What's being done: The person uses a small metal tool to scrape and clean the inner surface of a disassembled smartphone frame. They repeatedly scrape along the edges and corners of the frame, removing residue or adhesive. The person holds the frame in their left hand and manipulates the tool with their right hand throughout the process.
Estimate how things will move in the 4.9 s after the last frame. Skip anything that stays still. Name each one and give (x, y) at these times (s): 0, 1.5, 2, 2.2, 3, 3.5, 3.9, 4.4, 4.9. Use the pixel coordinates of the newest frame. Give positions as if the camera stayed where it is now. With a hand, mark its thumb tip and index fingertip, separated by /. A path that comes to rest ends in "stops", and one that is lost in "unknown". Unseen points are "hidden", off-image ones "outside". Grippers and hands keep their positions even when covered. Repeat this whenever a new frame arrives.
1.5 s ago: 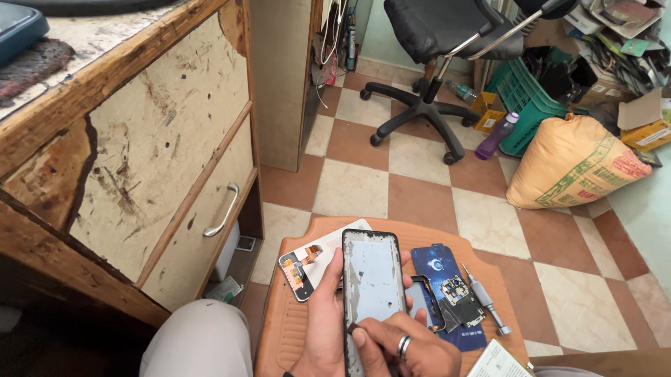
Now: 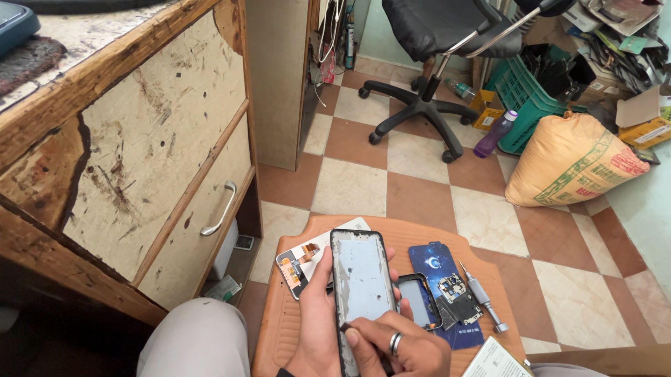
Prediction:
black-edged smartphone frame with grey inner plate: (364, 296) (353, 294) (360, 295) (364, 296) (363, 293) (353, 287) (346, 284) (371, 287) (374, 284)
small flat metal scraper blade: (345, 327) hidden (341, 333) (343, 335) (373, 324) (407, 352) (412, 335) (365, 332) hidden
left hand: (325, 245)/(388, 249) (312, 246)/(376, 253) (321, 250)/(386, 254) (324, 252)/(387, 253) (322, 243)/(381, 251) (298, 241)/(366, 234) (283, 253)/(341, 227) (310, 270)/(360, 241) (319, 266)/(368, 236)
right hand: (352, 331)/(356, 325) (350, 364)/(344, 353) (349, 335)/(352, 325) (349, 339)/(355, 330) (384, 331)/(385, 324) (410, 348)/(411, 339) (420, 319)/(428, 311) (368, 341)/(372, 328) (375, 337)/(382, 339)

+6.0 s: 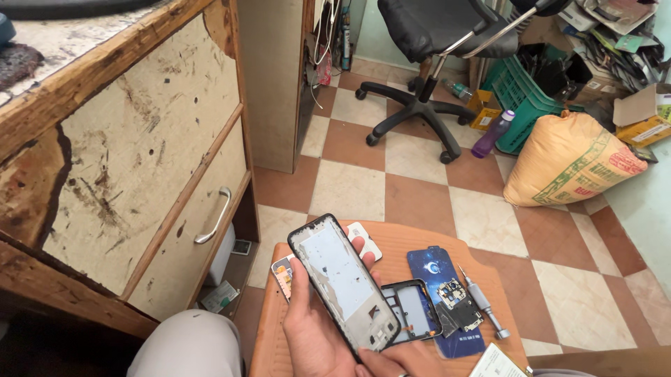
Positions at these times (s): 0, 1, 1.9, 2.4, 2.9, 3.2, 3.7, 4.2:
black-edged smartphone frame with grey inner plate: (343, 285) (345, 290) (341, 290) (363, 297) (365, 295) (365, 292) (371, 299) (365, 298)
small flat metal scraper blade: hidden hidden outside (377, 353) (368, 313) (346, 331) (350, 332) (339, 369)
left hand: (287, 258)/(337, 233) (288, 257)/(346, 233) (288, 252)/(346, 234) (321, 261)/(374, 245) (324, 257)/(386, 247) (325, 256)/(388, 249) (332, 263)/(391, 256) (327, 263)/(378, 252)
right hand: (357, 369)/(364, 353) (371, 366)/(376, 370) (439, 357)/(442, 361) (428, 331)/(430, 320) (379, 326)/(380, 306) (360, 332)/(369, 326) (359, 335)/(365, 328) (345, 371)/(358, 370)

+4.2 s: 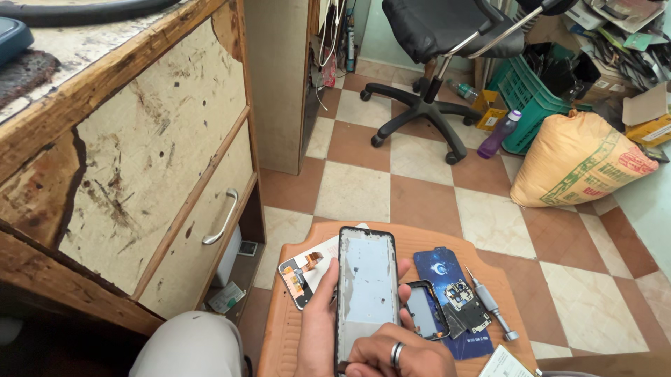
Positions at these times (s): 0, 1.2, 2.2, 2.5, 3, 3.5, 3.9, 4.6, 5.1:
black-edged smartphone frame with grey inner plate: (368, 296) (369, 307) (367, 307) (368, 309) (362, 307) (365, 308) (367, 311) (375, 297) (406, 308)
small flat metal scraper blade: (343, 367) hidden hidden hidden hidden hidden hidden (353, 323) (354, 331)
left hand: (330, 261)/(381, 250) (341, 265)/(389, 260) (349, 265)/(412, 286) (350, 264)/(410, 286) (336, 267)/(384, 265) (342, 264)/(391, 271) (343, 267)/(388, 268) (353, 269)/(401, 275) (374, 314)/(377, 284)
right hand: (348, 368)/(361, 368) (346, 376)/(349, 369) (341, 366)/(344, 358) (344, 374)/(348, 369) (330, 359)/(335, 355) (333, 369)/(339, 365) outside/(342, 374) (365, 327)/(363, 320) (365, 337)/(366, 325)

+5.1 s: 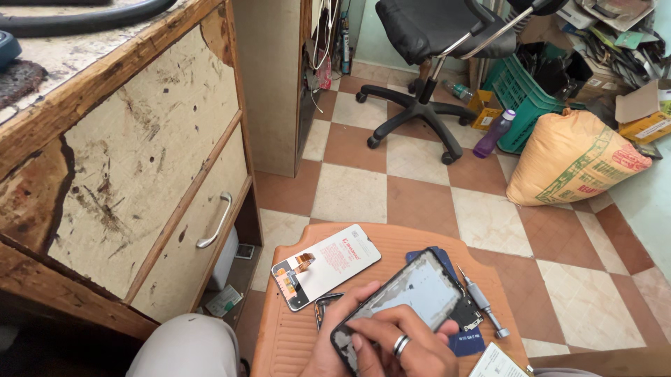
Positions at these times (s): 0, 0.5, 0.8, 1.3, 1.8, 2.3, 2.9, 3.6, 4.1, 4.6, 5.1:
black-edged smartphone frame with grey inner plate: (399, 307) (405, 313) (407, 316) (409, 315) (412, 322) (413, 326) (412, 323) (410, 320) (401, 314) stops
small flat metal scraper blade: (347, 330) (340, 334) (341, 333) (344, 332) (345, 340) (347, 339) (349, 337) (343, 345) (340, 343) (344, 339) (348, 336)
left hand: (368, 314)/(371, 284) (353, 334)/(371, 293) (349, 337)/(370, 295) (357, 332)/(376, 295) (376, 335)/(380, 297) (386, 346)/(388, 300) (366, 336)/(379, 302) (379, 319)/(388, 302) (355, 342)/(370, 296) (347, 345)/(370, 294) (351, 338)/(369, 295)
right hand: (358, 336)/(359, 324) (356, 342)/(353, 331) (360, 345)/(354, 330) (362, 344)/(356, 328) (363, 351)/(353, 334) (371, 367)/(358, 353) (361, 345)/(358, 330) (356, 360)/(348, 341) (354, 350)/(354, 341) (357, 350)/(359, 335) (362, 348)/(363, 337)

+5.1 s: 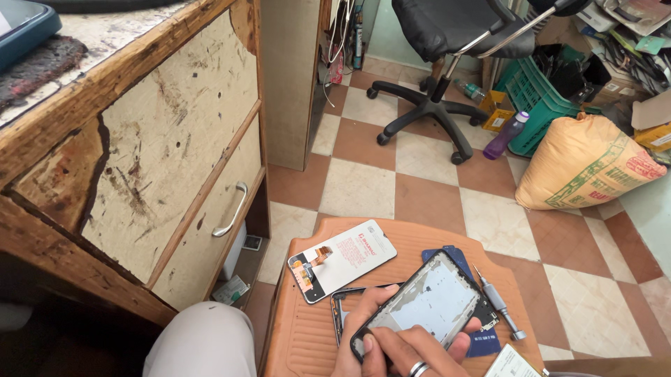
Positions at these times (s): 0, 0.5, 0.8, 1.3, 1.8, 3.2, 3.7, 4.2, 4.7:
black-edged smartphone frame with grey inner plate: (417, 309) (416, 306) (407, 300) (399, 296) (402, 301) (406, 303) (412, 309) (414, 312) (414, 315)
small flat metal scraper blade: (363, 332) (353, 340) (355, 335) (354, 335) (353, 334) (349, 330) (352, 341) (355, 334) (352, 343)
left hand: (367, 334)/(384, 293) (380, 280)/(445, 283) (375, 275)/(439, 274) (363, 275)/(419, 264) (365, 272)/(427, 265) (373, 299)/(389, 289) (377, 295)/(395, 290) (387, 320)/(392, 295) (379, 322)/(396, 296)
right hand: (376, 346)/(378, 334) (368, 347)/(371, 337) (371, 345)/(373, 331) (364, 343)/(368, 331) (362, 345)/(364, 336) (353, 338)/(357, 323) (360, 352)/(357, 332) (367, 339)/(368, 322) (362, 352)/(362, 336)

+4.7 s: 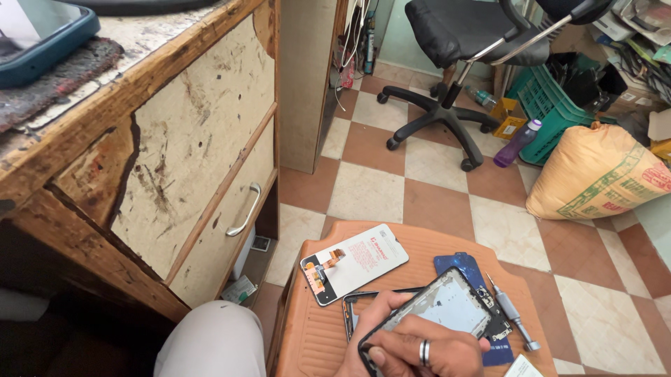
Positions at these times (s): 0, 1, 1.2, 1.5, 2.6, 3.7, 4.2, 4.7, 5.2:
black-edged smartphone frame with grey inner plate: (428, 322) (439, 326) (442, 328) (442, 329) (434, 345) (450, 338) (467, 347) (465, 351) (459, 355)
small flat metal scraper blade: (366, 347) (370, 346) (372, 349) (370, 353) (441, 302) (440, 294) (399, 304) (400, 308) (387, 320)
left hand: (393, 327)/(409, 302) (406, 339)/(407, 306) (410, 342)/(408, 307) (406, 338)/(411, 306) (411, 328)/(416, 298) (375, 276)/(430, 292) (406, 291)/(464, 304) (400, 297)/(440, 306) (389, 293)/(414, 314)
right hand: (375, 356)/(376, 340) (383, 354)/(382, 341) (383, 354)/(382, 343) (384, 358)/(382, 347) (459, 306)/(462, 297) (457, 300)/(462, 286) (409, 314)/(413, 299) (410, 313)/(412, 301) (396, 328)/(395, 316)

